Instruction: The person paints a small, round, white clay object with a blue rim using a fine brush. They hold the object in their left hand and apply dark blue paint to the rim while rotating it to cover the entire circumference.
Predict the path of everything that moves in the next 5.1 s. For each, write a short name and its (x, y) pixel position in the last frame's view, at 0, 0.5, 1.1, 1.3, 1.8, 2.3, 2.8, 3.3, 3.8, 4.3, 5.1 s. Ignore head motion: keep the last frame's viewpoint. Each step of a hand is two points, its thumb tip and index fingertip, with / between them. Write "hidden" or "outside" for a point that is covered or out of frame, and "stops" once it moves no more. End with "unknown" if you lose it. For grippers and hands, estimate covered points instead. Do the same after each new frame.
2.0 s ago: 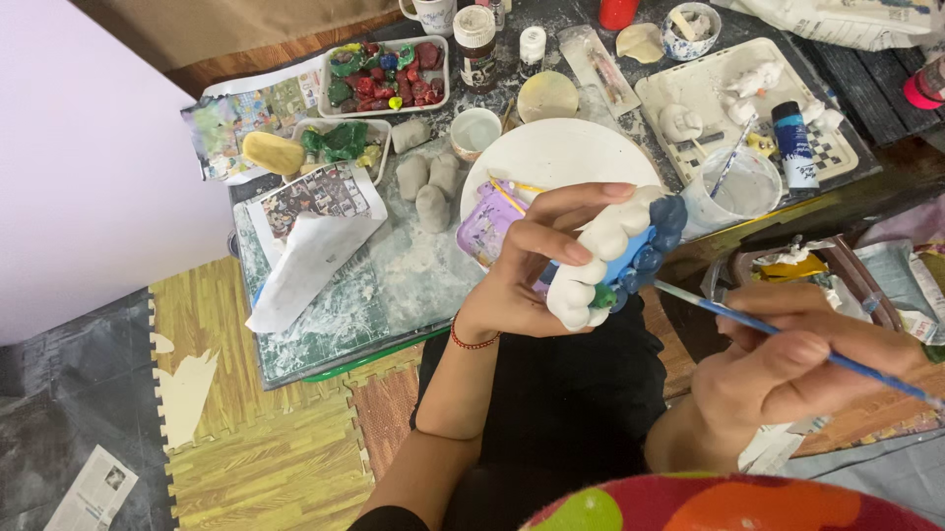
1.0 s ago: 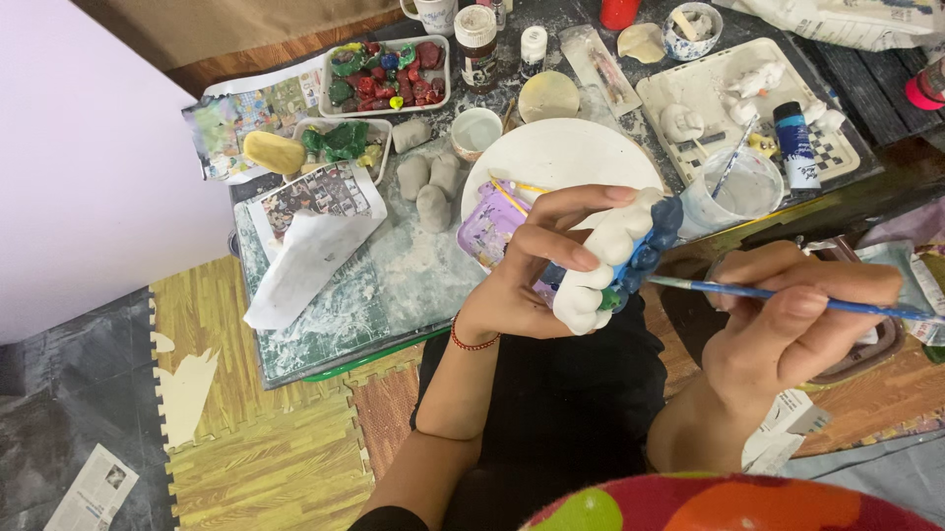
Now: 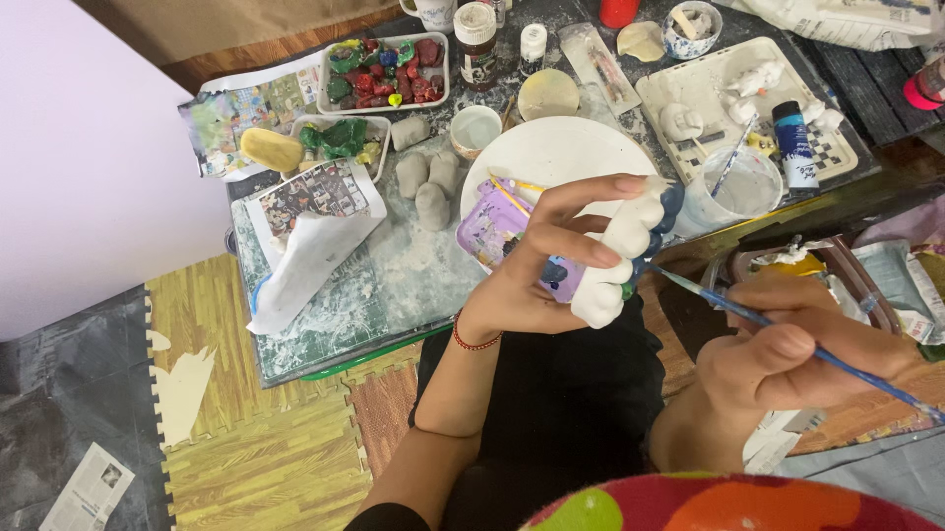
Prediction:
round clay pond dish with white and blue beaded rim: (626, 251) (627, 251) (627, 250) (627, 248) (626, 248) (627, 248) (626, 246) (626, 241) (597, 223) (599, 214) (593, 209)
fine blue-handled paintbrush: (800, 342) (802, 336) (795, 365) (791, 363) (799, 356) (795, 348) (795, 348) (814, 336) (794, 343) (730, 378) (742, 389)
left hand: (622, 315)/(606, 258) (626, 311)/(615, 257) (629, 310)/(616, 256) (630, 307)/(618, 256) (628, 309)/(618, 255) (630, 309)/(623, 254) (631, 304)/(620, 252) (625, 305)/(609, 240) (600, 297)/(553, 200) (607, 289)/(562, 173) (600, 289)/(550, 168)
right hand: (788, 320)/(818, 305) (764, 310)/(795, 296) (755, 327)/(774, 316) (744, 323)/(768, 309) (746, 315)/(768, 295) (740, 307)/(738, 284) (747, 315)/(765, 297) (805, 312)/(814, 299) (804, 359)/(810, 322) (745, 394)/(766, 355) (765, 395)/(820, 351)

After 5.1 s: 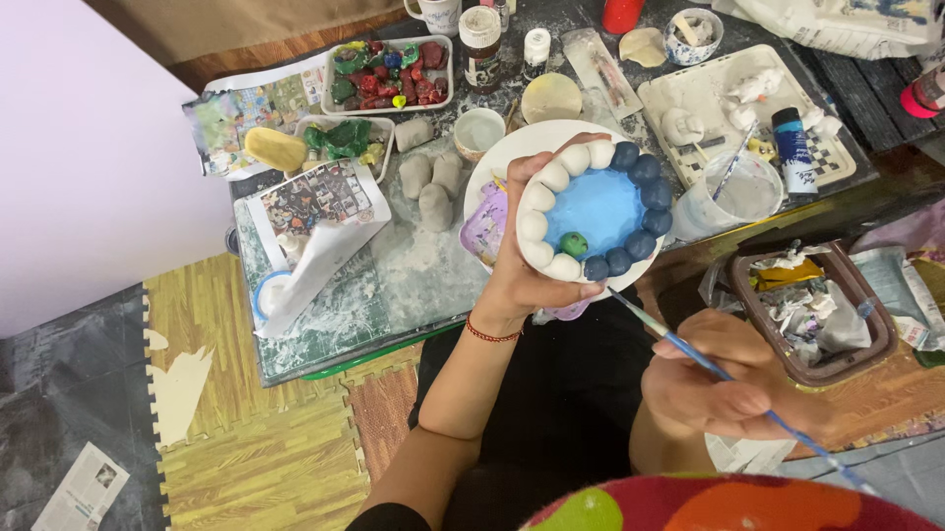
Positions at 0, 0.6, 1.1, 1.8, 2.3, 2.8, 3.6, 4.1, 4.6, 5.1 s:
round clay pond dish with white and blue beaded rim: (594, 211) (592, 197) (585, 195) (574, 197) (568, 197) (570, 198) (581, 207) (584, 202) stops
fine blue-handled paintbrush: (741, 391) (751, 351) (743, 352) (711, 372) (718, 365) (714, 367) (729, 375) (750, 378) (716, 365) (699, 365)
left hand: (601, 291)/(551, 169) (624, 287)/(561, 165) (620, 276)/(544, 165) (616, 261)/(522, 173) (612, 262)/(515, 184) (613, 259)/(515, 186) (614, 278)/(525, 179) (608, 289)/(537, 167) (599, 297)/(544, 167) (603, 301)/(540, 168)
right hand: (764, 396)/(819, 353) (761, 344)/(763, 308) (742, 344)/(750, 326) (707, 363)/(735, 341) (713, 354)/(734, 348) (715, 370)/(807, 385) (739, 374)/(755, 346) (758, 368)/(764, 345) (731, 370)/(740, 342) (711, 368)/(726, 351)

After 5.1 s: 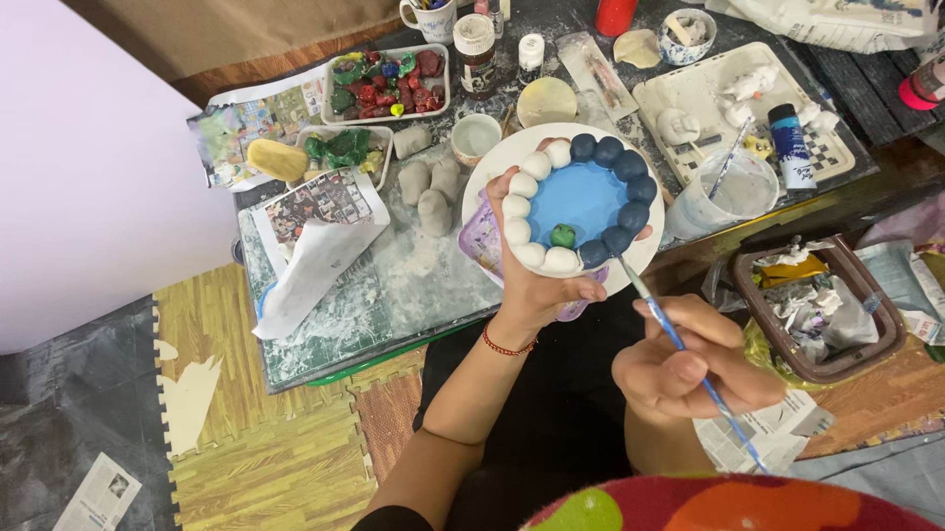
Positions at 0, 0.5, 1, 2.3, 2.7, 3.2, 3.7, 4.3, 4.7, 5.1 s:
round clay pond dish with white and blue beaded rim: (579, 204) (569, 198) (562, 191) (546, 159) (527, 149) (565, 232) (560, 257) (567, 269) stops
fine blue-handled paintbrush: (691, 363) (723, 364) (749, 346) (613, 284) (656, 280) (751, 376) (744, 391) (751, 387) (765, 399) (755, 399)
left hand: (595, 301)/(533, 172) (583, 295)/(520, 170) (582, 275)/(511, 158) (507, 146)/(521, 116) (495, 162)/(495, 98) (508, 158)/(599, 156) (558, 345)/(525, 180) (561, 350)/(566, 206) (563, 353)/(567, 216) (563, 353)/(551, 205)
right hand: (701, 365)/(718, 348) (738, 360)/(745, 345) (766, 327)/(770, 321) (595, 277)/(597, 283) (671, 269)/(659, 280) (764, 372)/(775, 350) (742, 383)/(762, 363) (736, 375)/(763, 357) (757, 383)/(779, 366) (747, 377)/(768, 356)

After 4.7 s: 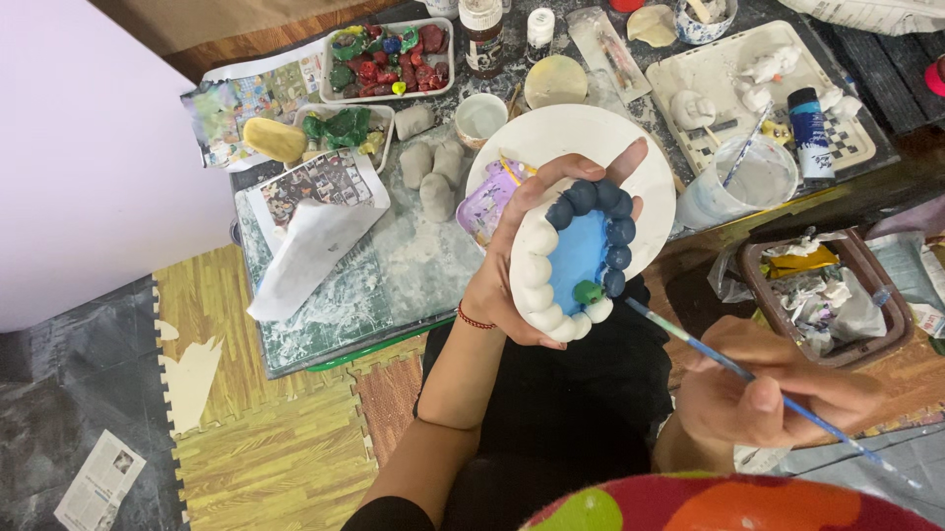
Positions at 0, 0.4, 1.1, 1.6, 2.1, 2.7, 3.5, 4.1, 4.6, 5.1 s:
round clay pond dish with white and blue beaded rim: (573, 258) (574, 253) (572, 232) (573, 243) (578, 241) (574, 239) (593, 248) (595, 249) (592, 244) (589, 241)
fine blue-handled paintbrush: (772, 392) (762, 392) (756, 349) (780, 358) (765, 366) (764, 382) (782, 377) (773, 364) (772, 341) (773, 333)
left hand: (566, 342)/(574, 199) (566, 342)/(558, 187) (525, 282)/(552, 144) (530, 292)/(563, 136) (549, 145)/(628, 159) (549, 142)/(628, 154) (553, 327)/(586, 168) (553, 329)/(596, 176) (552, 324)/(595, 170) (546, 319)/(593, 164)
right hand: (765, 376)/(789, 358) (756, 370)/(777, 348) (760, 336)/(772, 323) (765, 343)/(794, 343) (758, 354)/(787, 341) (769, 367)/(797, 356) (781, 359)/(777, 351) (730, 344)/(740, 345) (750, 319)/(750, 333) (764, 314)/(795, 301)

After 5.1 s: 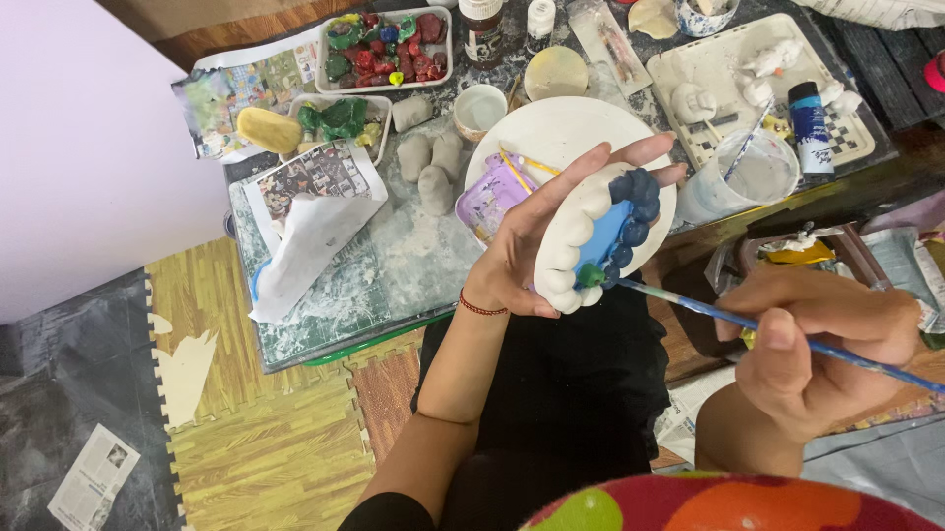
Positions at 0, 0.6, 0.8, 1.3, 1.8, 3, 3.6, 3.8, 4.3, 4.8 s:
round clay pond dish with white and blue beaded rim: (596, 237) (594, 238) (592, 235) (591, 234) (591, 233) (584, 186) (586, 169) (584, 169) (573, 163) (579, 162)
fine blue-handled paintbrush: (781, 333) (770, 327) (780, 312) (778, 281) (775, 315) (730, 341) (747, 315) (740, 301) (665, 335) (699, 342)
left hand: (552, 316)/(602, 158) (549, 314)/(605, 153) (548, 310)/(603, 150) (548, 312)/(603, 143) (550, 313)/(603, 147) (525, 248)/(575, 102) (537, 223)/(572, 104) (535, 218)/(569, 103) (559, 220)/(540, 93) (562, 222)/(544, 83)
right hand: (773, 314)/(804, 301) (728, 283)/(702, 301) (763, 276)/(729, 283) (776, 249)/(791, 259) (748, 272)/(724, 285) (709, 332)/(750, 316) (731, 306)/(780, 290) (720, 288)/(759, 292) (660, 343)/(711, 348) (682, 324)/(725, 332)

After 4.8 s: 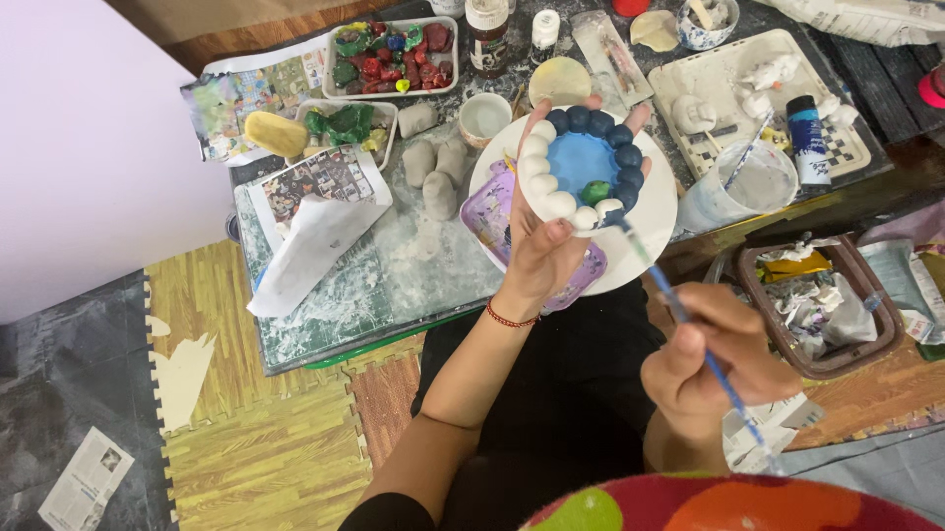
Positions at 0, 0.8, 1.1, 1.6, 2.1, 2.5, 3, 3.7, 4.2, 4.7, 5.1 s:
round clay pond dish with white and blue beaded rim: (580, 170) (544, 144) (545, 144) (542, 145) (548, 146) (551, 154) (592, 221) (592, 236) (601, 251) stops
fine blue-handled paintbrush: (698, 345) (704, 289) (626, 275) (610, 278) (616, 278) (698, 280) (780, 345) (764, 354) (783, 328) (774, 323) (776, 333)
left hand: (564, 227)/(546, 94) (549, 170)/(517, 89) (548, 160)/(519, 91) (546, 160)/(518, 94) (552, 162)/(525, 90) (546, 209)/(527, 88) (558, 151)/(620, 151) (566, 326)/(601, 185) (561, 336)/(574, 206) (554, 336)/(567, 206) (559, 343)/(569, 210)
right hand: (681, 327)/(723, 335) (690, 271)/(712, 274) (606, 262)/(618, 269) (589, 267)/(606, 273) (597, 269)/(613, 272) (705, 262)/(707, 272) (790, 331)/(781, 325) (770, 337)/(775, 321) (792, 319)/(792, 311) (798, 319)/(782, 304) (792, 324)/(777, 311)

